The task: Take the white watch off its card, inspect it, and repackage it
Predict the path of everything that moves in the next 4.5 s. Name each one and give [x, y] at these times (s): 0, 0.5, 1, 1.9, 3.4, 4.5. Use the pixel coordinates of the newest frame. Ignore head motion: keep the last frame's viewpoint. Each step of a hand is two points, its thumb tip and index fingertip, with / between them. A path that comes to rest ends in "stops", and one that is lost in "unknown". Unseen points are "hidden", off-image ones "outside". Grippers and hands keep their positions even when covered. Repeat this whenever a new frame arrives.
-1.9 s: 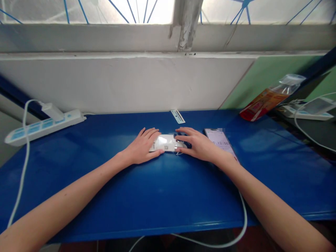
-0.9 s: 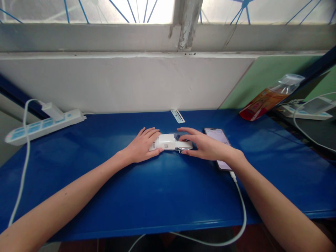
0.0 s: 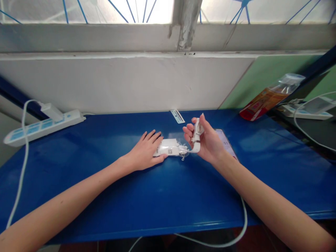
white wristwatch: [197, 135] [171, 116] [168, 130] [168, 134] stops
clear plastic pouch with white card: [170, 147] [167, 145] [161, 141] stops
left hand: [166, 156]/[165, 139] [170, 151]/[167, 128] [171, 135]/[177, 144] [173, 142]/[184, 149] [173, 141]/[181, 147] [175, 146]/[182, 145]
right hand: [198, 113]/[192, 122] [166, 105]/[158, 102] [167, 112]/[163, 114] [167, 111]/[151, 123] [164, 112]/[155, 116] [165, 123]/[154, 119]

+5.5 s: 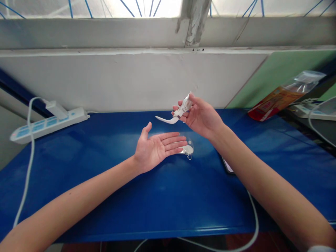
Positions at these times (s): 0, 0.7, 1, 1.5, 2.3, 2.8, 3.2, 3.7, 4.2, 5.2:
white wristwatch: [181, 111] [171, 132] [171, 134] [172, 133] [174, 130] [173, 134] [185, 138] [185, 140] [181, 142] hidden
clear plastic pouch with white card: [181, 149] [181, 149] [181, 149] [181, 149] [181, 149] [175, 147] [170, 145] stops
left hand: [153, 122]/[180, 133] [179, 141]/[187, 144] [181, 143]/[189, 152] [180, 142]/[189, 151] [179, 136]/[187, 145] [172, 143]/[171, 128] [171, 153]/[172, 137] stops
right hand: [187, 94]/[184, 97] [162, 121]/[163, 129] [166, 115]/[157, 125] [172, 109]/[156, 121] [170, 111]/[158, 120] [183, 140]/[174, 134] [195, 143]/[188, 138] [190, 146]/[184, 138] [190, 148]/[182, 143] [181, 166]/[177, 146]

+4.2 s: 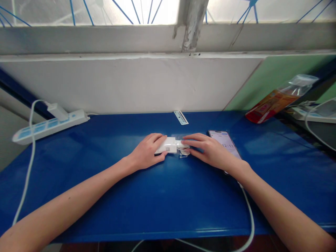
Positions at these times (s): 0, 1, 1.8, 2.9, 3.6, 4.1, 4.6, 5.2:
white wristwatch: [179, 144] hidden hidden hidden hidden hidden [182, 134] [175, 141]
clear plastic pouch with white card: [170, 146] [170, 146] [170, 146] [170, 146] [170, 146] [172, 147] [180, 135] [175, 145]
left hand: [167, 152]/[169, 138] [167, 153]/[169, 138] [168, 156]/[169, 139] [168, 155]/[169, 138] [168, 155]/[169, 139] [169, 155]/[173, 140] [167, 153]/[168, 131] [170, 161]/[168, 127]
right hand: [188, 150]/[180, 145] [179, 168]/[175, 148] [183, 163]/[175, 140] [180, 172]/[173, 142] [177, 179]/[172, 142] [185, 143]/[176, 140] [194, 131]/[191, 126] [181, 146]/[178, 126]

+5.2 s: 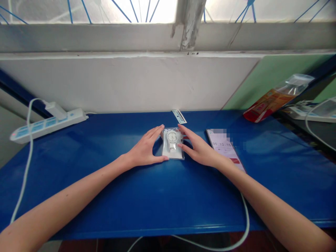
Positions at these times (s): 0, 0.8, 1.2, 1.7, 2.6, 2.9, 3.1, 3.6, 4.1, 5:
left hand: [168, 160]/[166, 126] [170, 162]/[167, 134] [169, 158]/[164, 132] [168, 161]/[165, 132] [168, 161]/[166, 131] [168, 162]/[166, 132] [168, 162]/[166, 132] [167, 159]/[164, 130] [164, 150]/[165, 136] unknown
right hand: [179, 145]/[176, 125] [175, 165]/[173, 133] [175, 161]/[175, 131] [174, 160]/[175, 132] [179, 162]/[177, 131] [179, 162]/[178, 130] [179, 162]/[178, 130] [180, 159]/[177, 131] [182, 146]/[184, 142] [183, 154]/[179, 131]

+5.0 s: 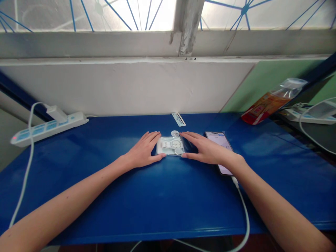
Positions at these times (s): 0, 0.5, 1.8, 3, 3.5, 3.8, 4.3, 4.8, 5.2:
right hand: [183, 156]/[179, 133] [185, 157]/[179, 133] [185, 158]/[178, 135] [183, 154]/[178, 135] [181, 158]/[178, 136] [181, 157]/[179, 134] [180, 155]/[179, 135] [180, 145]/[171, 139] [185, 144]/[173, 139]

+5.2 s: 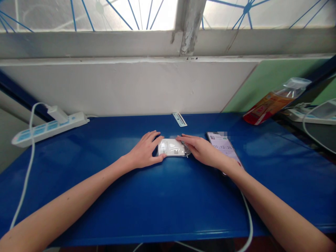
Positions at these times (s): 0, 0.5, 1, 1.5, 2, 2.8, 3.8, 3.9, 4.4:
white wristwatch: hidden hidden hidden hidden hidden [186, 139] [184, 123] [180, 120] [171, 135]
clear plastic pouch with white card: [172, 148] [169, 147] [169, 146] [170, 146] [169, 146] [169, 146] [170, 148] [171, 148] [161, 141]
left hand: [165, 156]/[165, 139] [162, 154]/[163, 139] [166, 154]/[165, 139] [166, 154]/[164, 139] [166, 153]/[165, 138] [167, 154]/[164, 139] [170, 149]/[170, 131] [175, 149]/[178, 139] [177, 141]/[184, 149]
right hand: [187, 144]/[175, 139] [185, 146]/[179, 143] [182, 151]/[178, 143] [185, 148]/[181, 144] [180, 153]/[176, 145] [190, 139]/[185, 139] [178, 109]/[176, 105] [169, 113]/[167, 105] [165, 116]/[156, 118]

